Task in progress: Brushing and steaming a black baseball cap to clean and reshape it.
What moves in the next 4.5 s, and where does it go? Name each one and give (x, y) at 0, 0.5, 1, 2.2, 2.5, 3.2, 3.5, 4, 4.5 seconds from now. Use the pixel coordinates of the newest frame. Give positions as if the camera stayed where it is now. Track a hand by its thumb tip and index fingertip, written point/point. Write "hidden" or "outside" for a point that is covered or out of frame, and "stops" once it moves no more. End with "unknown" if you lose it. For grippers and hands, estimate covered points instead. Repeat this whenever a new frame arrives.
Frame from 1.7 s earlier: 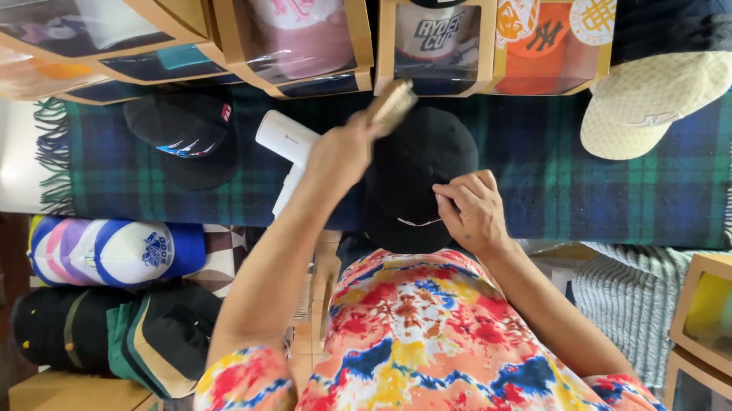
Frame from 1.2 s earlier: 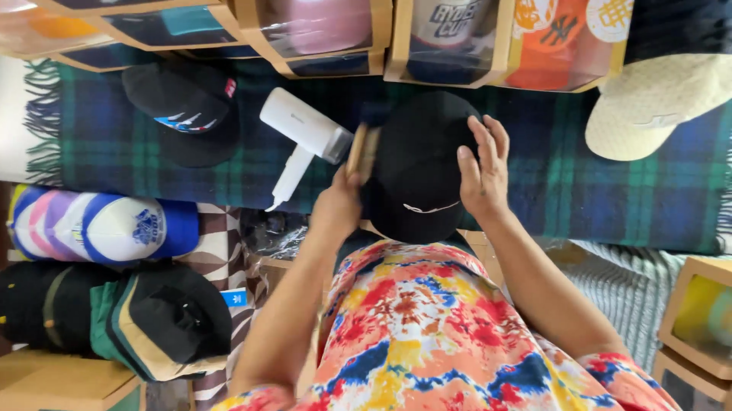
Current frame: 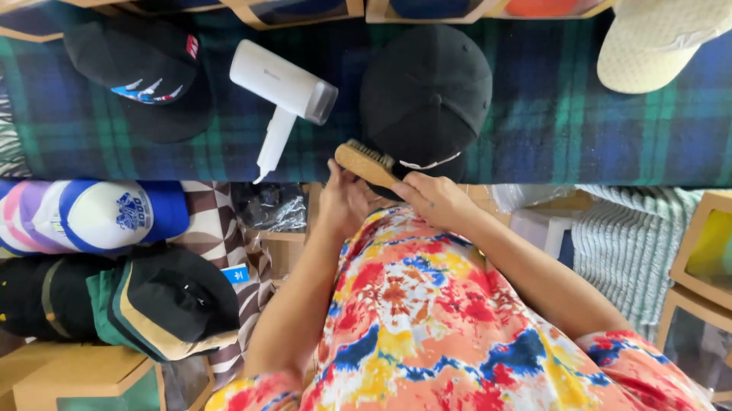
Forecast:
black baseball cap with white logo and green underbrim: (426, 105) (419, 114) (416, 115) (410, 125) (414, 122) (433, 96) (436, 99) (435, 102) (430, 109)
wooden bristle brush: (368, 166) (498, 185) (456, 187) (497, 78) (519, 69) (495, 102) (482, 39) (497, 87) (519, 94)
left hand: (328, 160)/(368, 157) (366, 157)/(370, 157) (369, 163)/(373, 162) (366, 165)/(370, 163) (369, 162)/(365, 159) (434, 141)/(419, 96) (437, 141)/(419, 98) (436, 146)/(419, 99) (423, 151)/(393, 101)
right hand: (400, 184)/(404, 190) (528, 206)/(533, 209) (491, 202)/(499, 196) (524, 108)/(507, 139) (524, 115)/(517, 133) (501, 136)/(494, 162) (509, 76)/(499, 112) (505, 117)/(495, 141) (517, 129)/(521, 137)

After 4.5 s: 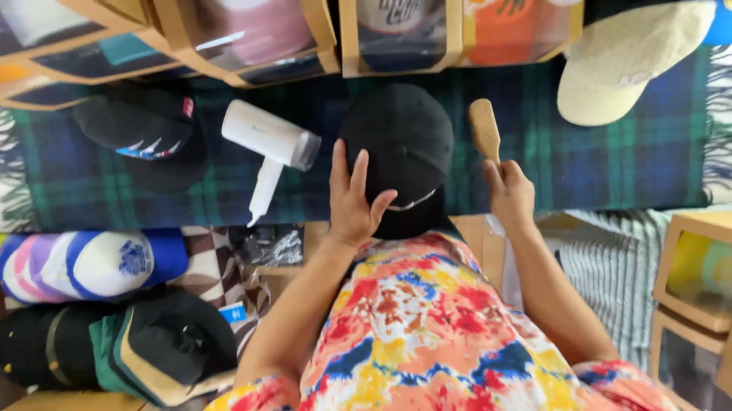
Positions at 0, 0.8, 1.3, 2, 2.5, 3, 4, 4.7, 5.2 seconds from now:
black baseball cap with white logo and green underbrim: (397, 158) (397, 162) (375, 126) (406, 128) (438, 158) (462, 186) (505, 177) (521, 145) (478, 155)
wooden bristle brush: (486, 134) (478, 137) (478, 137) hidden hidden (587, 107) (442, 198) (462, 234) (508, 195)
left hand: (393, 194)/(363, 152) (341, 161)/(338, 148) (324, 128)/(319, 117) (352, 162)/(338, 130) (381, 198)/(371, 173) (420, 204)/(414, 170) (441, 207)/(441, 188) (448, 159)/(448, 149) (434, 192)/(422, 174)
right hand: (488, 165)/(493, 171) (459, 135)/(437, 126) (429, 95)/(418, 87) (476, 121)/(474, 69) (578, 134)/(565, 112) (555, 151)/(549, 142) (470, 220)/(484, 216) (487, 263)/(503, 262) (517, 230)/(521, 212)

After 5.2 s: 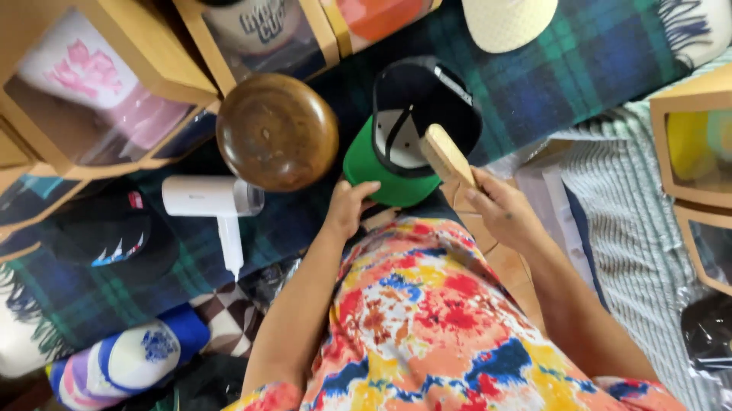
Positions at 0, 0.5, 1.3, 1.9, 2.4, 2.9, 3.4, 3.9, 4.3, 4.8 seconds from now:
black baseball cap with white logo and green underbrim: (412, 129) (431, 109) (424, 137) (399, 138) (409, 135) (393, 158) (390, 88) (386, 104) (397, 82) (352, 158)
wooden bristle brush: (450, 159) (407, 151) (419, 140) (439, 133) (410, 166) (432, 123) (404, 135) (467, 101) (461, 103) (450, 107)
left hand: (382, 183)/(368, 169) (378, 176)/(372, 163) (366, 190)/(361, 183) (358, 165)/(359, 156) (368, 153)/(366, 146) (399, 88)/(403, 67) (362, 51)/(362, 36) (325, 95)/(314, 81) (439, 175)/(450, 145) (263, 206)/(227, 164)
right hand: (466, 193)/(468, 171) (428, 187)/(423, 171) (435, 176)/(436, 153) (459, 168)/(455, 145) (427, 193)/(424, 169) (451, 141)/(453, 118) (429, 176)/(422, 166) (483, 129)/(479, 125) (492, 40)/(454, 54) (384, 55)/(369, 31)

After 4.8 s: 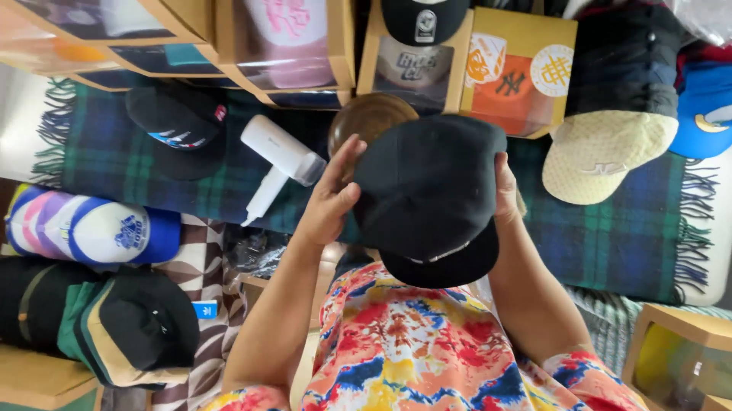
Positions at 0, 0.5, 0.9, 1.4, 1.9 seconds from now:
black baseball cap with white logo and green underbrim: (430, 196) (376, 161) (364, 160) (367, 170) (365, 169)
left hand: (357, 185)/(349, 140) (330, 154)/(333, 134) (311, 124)/(318, 126) (352, 152)/(350, 83) (353, 134)/(350, 128)
right hand: (494, 146)/(493, 125) (438, 146)/(436, 100) (429, 128)/(427, 118) (437, 121)/(435, 120) (423, 138)/(427, 97)

